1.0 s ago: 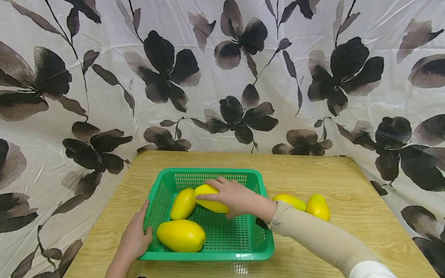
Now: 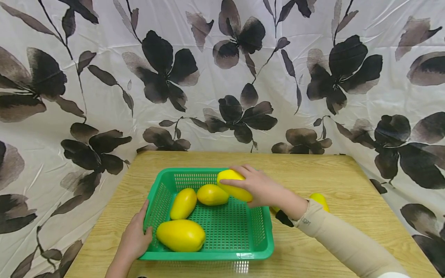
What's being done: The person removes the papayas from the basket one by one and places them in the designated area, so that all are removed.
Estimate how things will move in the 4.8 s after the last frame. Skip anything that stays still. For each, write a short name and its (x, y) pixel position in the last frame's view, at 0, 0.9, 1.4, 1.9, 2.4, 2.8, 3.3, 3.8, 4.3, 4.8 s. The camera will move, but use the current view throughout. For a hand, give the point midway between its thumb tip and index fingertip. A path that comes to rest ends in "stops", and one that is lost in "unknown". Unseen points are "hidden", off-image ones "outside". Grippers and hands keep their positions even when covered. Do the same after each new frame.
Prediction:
long yellow papaya: (239, 186) (268, 184) (291, 187) (315, 188) (333, 194) (341, 197) (347, 205) (346, 213) (345, 216) (345, 217)
right hand: (229, 192) (257, 189) (278, 190) (301, 191) (317, 195) (326, 198) (331, 203) (329, 210) (325, 215) (324, 214)

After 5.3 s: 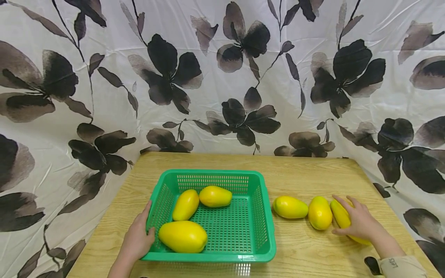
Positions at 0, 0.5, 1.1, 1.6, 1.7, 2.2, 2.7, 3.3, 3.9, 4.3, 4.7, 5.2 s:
right hand: (324, 211) (319, 201) (302, 191) (288, 186) (284, 185) (265, 180) (248, 176) (226, 177) (208, 182) (202, 187) (199, 194) (198, 197)

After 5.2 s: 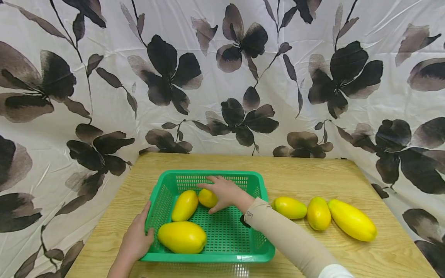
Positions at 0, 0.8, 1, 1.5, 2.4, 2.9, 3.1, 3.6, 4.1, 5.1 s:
small yellow papaya: (214, 198) (214, 198) (214, 200) (214, 201) (212, 201) (212, 197) (215, 195) (225, 190) (235, 190) (267, 195)
right hand: (197, 198) (197, 203) (197, 206) (200, 206) (200, 203) (201, 200) (203, 198) (213, 194) (224, 192) (254, 196)

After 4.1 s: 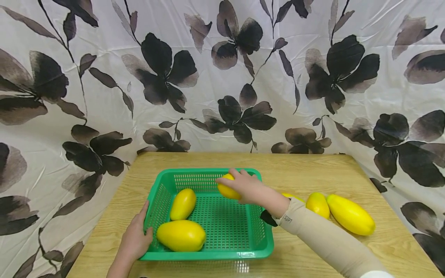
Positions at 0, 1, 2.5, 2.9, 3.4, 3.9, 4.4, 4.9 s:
small yellow papaya: (232, 188) (264, 192) (283, 215) (282, 221) (282, 227) stops
right hand: (222, 190) (251, 193) (268, 215) (265, 220) (262, 226) stops

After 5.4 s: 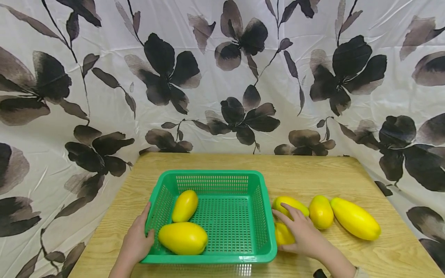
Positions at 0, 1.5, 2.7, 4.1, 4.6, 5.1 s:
right hand: (267, 226) (232, 202) (182, 223) (173, 246) (174, 245) (178, 245)

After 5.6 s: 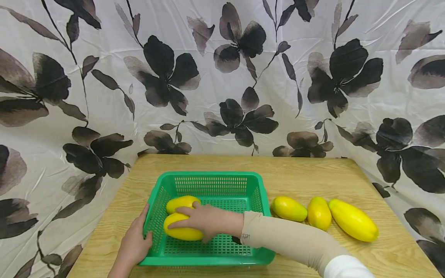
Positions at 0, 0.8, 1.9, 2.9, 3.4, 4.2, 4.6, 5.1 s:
large plump yellow papaya: (188, 227) (215, 213) (284, 197) (303, 208) (307, 218) (308, 233) (306, 237) (305, 236)
right hand: (181, 233) (209, 219) (275, 200) (292, 211) (297, 221) (298, 236) (295, 241) (294, 240)

